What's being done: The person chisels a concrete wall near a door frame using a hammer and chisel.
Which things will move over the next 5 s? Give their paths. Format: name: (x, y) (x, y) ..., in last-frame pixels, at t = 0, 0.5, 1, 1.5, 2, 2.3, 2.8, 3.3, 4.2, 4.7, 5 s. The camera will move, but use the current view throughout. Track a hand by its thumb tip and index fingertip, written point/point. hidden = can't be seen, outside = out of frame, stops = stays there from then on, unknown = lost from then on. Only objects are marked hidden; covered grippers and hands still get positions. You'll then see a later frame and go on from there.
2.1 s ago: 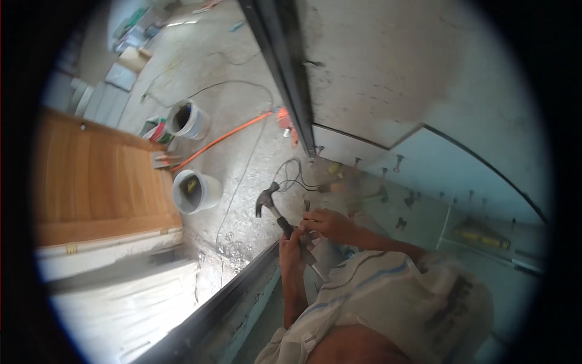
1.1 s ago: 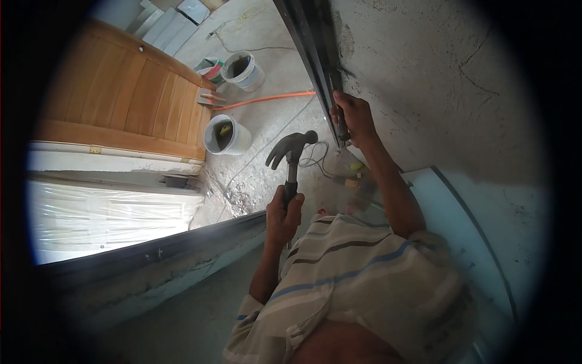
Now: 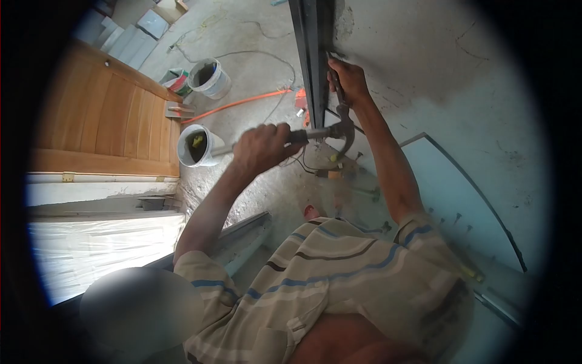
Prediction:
claw hammer: (296, 137) (314, 176) (295, 136) (311, 190) (295, 137) (306, 163) (308, 149) (324, 180) (308, 174) (313, 164) (320, 187)
left hand: (298, 148)/(282, 141) (321, 183)/(307, 173) (298, 143)/(280, 142) (310, 190)/(295, 184) (298, 148)/(279, 138) (310, 176)/(293, 162) (314, 163)/(293, 153) (327, 182)/(311, 179) (318, 189)/(296, 171) (322, 166)/(304, 159) (328, 182)/(312, 174)

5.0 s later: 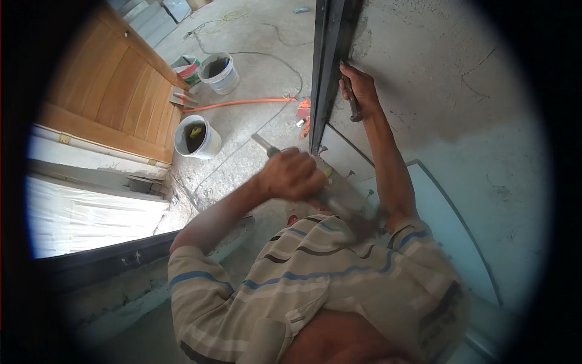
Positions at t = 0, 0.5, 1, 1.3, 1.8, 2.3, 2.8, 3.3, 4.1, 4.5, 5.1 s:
claw hammer: (314, 189) (302, 146) (317, 177) (314, 149) (318, 167) (311, 168) (316, 150) (315, 176) (316, 160) (279, 209) (277, 206)
steel chisel: (350, 93) (349, 89) (354, 89) (355, 90) (356, 89) (352, 92) (355, 90) (356, 102) (354, 91) (353, 202) (349, 160)
left hand: (322, 187)/(309, 175) (310, 157)/(292, 147) (322, 190)/(308, 176) (318, 157)/(304, 151) (324, 177)/(308, 157) (319, 171)/(304, 158) (323, 159)/(304, 148) (324, 185)/(302, 177) (325, 165)/(304, 161) (286, 212)/(283, 217) (281, 206)/(277, 217)
right hand: (341, 66)/(339, 72) (342, 65)/(340, 70) (346, 64)/(343, 69) (346, 65)/(345, 70) (348, 64)/(344, 70) (342, 67)/(339, 73) (347, 64)/(344, 70) (351, 81)/(349, 90) (347, 72)/(345, 82) (352, 191)/(347, 189) (337, 158)/(336, 152)

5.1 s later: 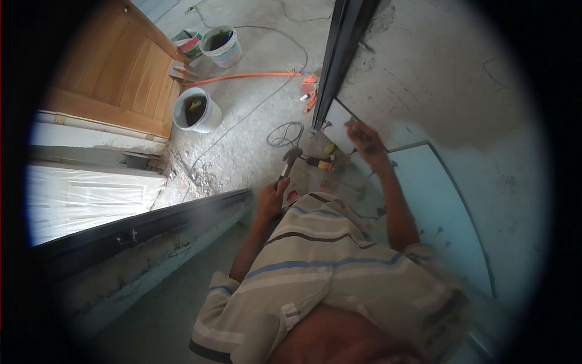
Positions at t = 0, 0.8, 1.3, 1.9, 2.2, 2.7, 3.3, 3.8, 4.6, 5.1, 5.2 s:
claw hammer: (282, 179) (286, 171) (292, 168) (287, 118) (288, 77) (311, 66) (330, 62) (337, 52) (285, 114) (325, 108) (329, 101)
steel chisel: (360, 135) (398, 27) (392, 25) (379, 25) (381, 27) (385, 24) (377, 33) (395, 48) (422, 73) (381, 165) (388, 185)
left hand: (287, 179)/(281, 191) (291, 170)/(289, 187) (300, 171)/(295, 181) (292, 125)/(287, 135) (293, 81)/(286, 100) (319, 72)/(306, 86) (340, 67)/(325, 70) (358, 63)/(331, 62) (292, 120)/(290, 128) (332, 111)/(325, 120) (338, 102)/(330, 108)
right hand: (349, 131)/(347, 126) (377, 26)/(374, 28) (370, 24)/(377, 35) (362, 32)/(371, 30) (368, 30)/(375, 29) (371, 29)/(377, 26) (358, 37)/(364, 29) (366, 30)/(374, 30) (415, 70)/(417, 71) (374, 163)/(379, 163) (379, 183)/(383, 184)

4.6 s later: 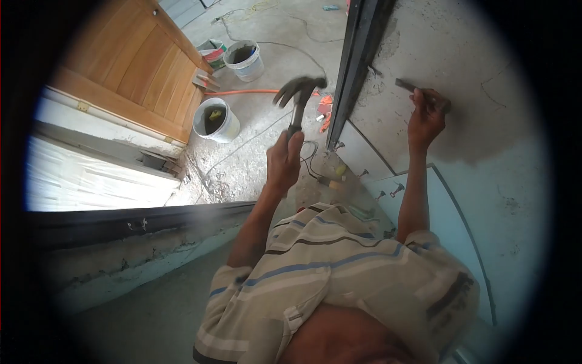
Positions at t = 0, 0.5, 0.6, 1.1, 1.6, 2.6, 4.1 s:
claw hammer: (295, 129) (334, 126) (338, 121) (330, 154) (312, 200) (261, 222) (267, 215)
steel chisel: (423, 95) (385, 185) (391, 205) (388, 193) (326, 201) hidden hidden
left hand: (300, 135)/(298, 142) (340, 130)/(333, 138) (346, 121)/(338, 127) (336, 161)/(329, 167) (317, 210)/(315, 205) (261, 231)/(258, 231) (271, 229)/(266, 229)
right hand: (416, 91)/(418, 93) (378, 182)/(383, 183) (383, 203)/(387, 204) (380, 194)/(382, 195) (318, 205)/(321, 203) (325, 96)/(323, 93) (356, 94)/(369, 94)

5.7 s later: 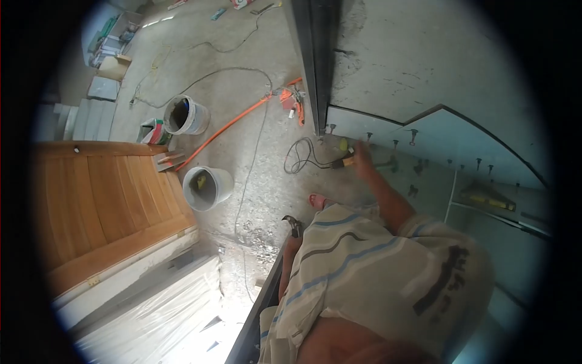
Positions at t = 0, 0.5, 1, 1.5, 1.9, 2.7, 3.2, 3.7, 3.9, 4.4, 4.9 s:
claw hammer: (295, 237) (305, 235) (316, 233) (318, 222) (314, 224) (305, 234) (299, 229) (300, 231) (300, 234) (322, 228) (334, 236)
left hand: (288, 198)/(286, 197) (289, 207)/(285, 207) (296, 211)/(292, 212) (305, 219)/(300, 219) (308, 217)/(304, 216) (301, 222)/(298, 222) (289, 213)/(286, 214) (284, 208)/(280, 208) (290, 218)/(285, 218) (318, 241)/(311, 242) (328, 246)/(322, 248)
right hand: (350, 151)/(354, 144) (380, 103)/(363, 90) (371, 113)/(357, 104) (412, 92)/(382, 88) (361, 61)/(339, 70) (335, 52)/(332, 58) (336, 51)/(332, 63) (335, 51)/(332, 64) (323, 86)/(324, 89) (365, 213)/(366, 212) (373, 221)/(371, 217)

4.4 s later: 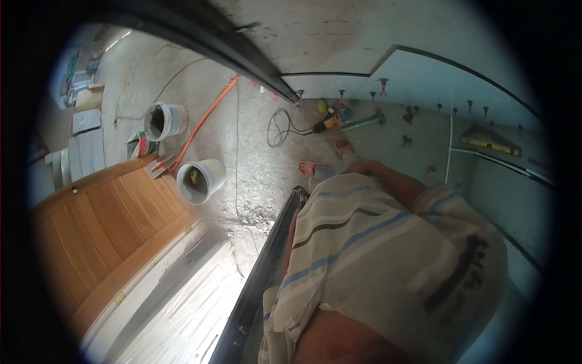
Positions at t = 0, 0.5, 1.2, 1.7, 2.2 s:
claw hammer: (301, 200) (315, 207) (307, 214) (305, 210) (293, 189)
left hand: (299, 214)/(294, 216) (310, 218)/(305, 220) (310, 214)/(311, 216) (311, 212)/(312, 214) (297, 188)/(298, 189)
right hand: (343, 177)/(346, 175) (356, 184)/(354, 179) (354, 188)/(355, 177) (352, 180)/(353, 168) (336, 135)/(340, 137)

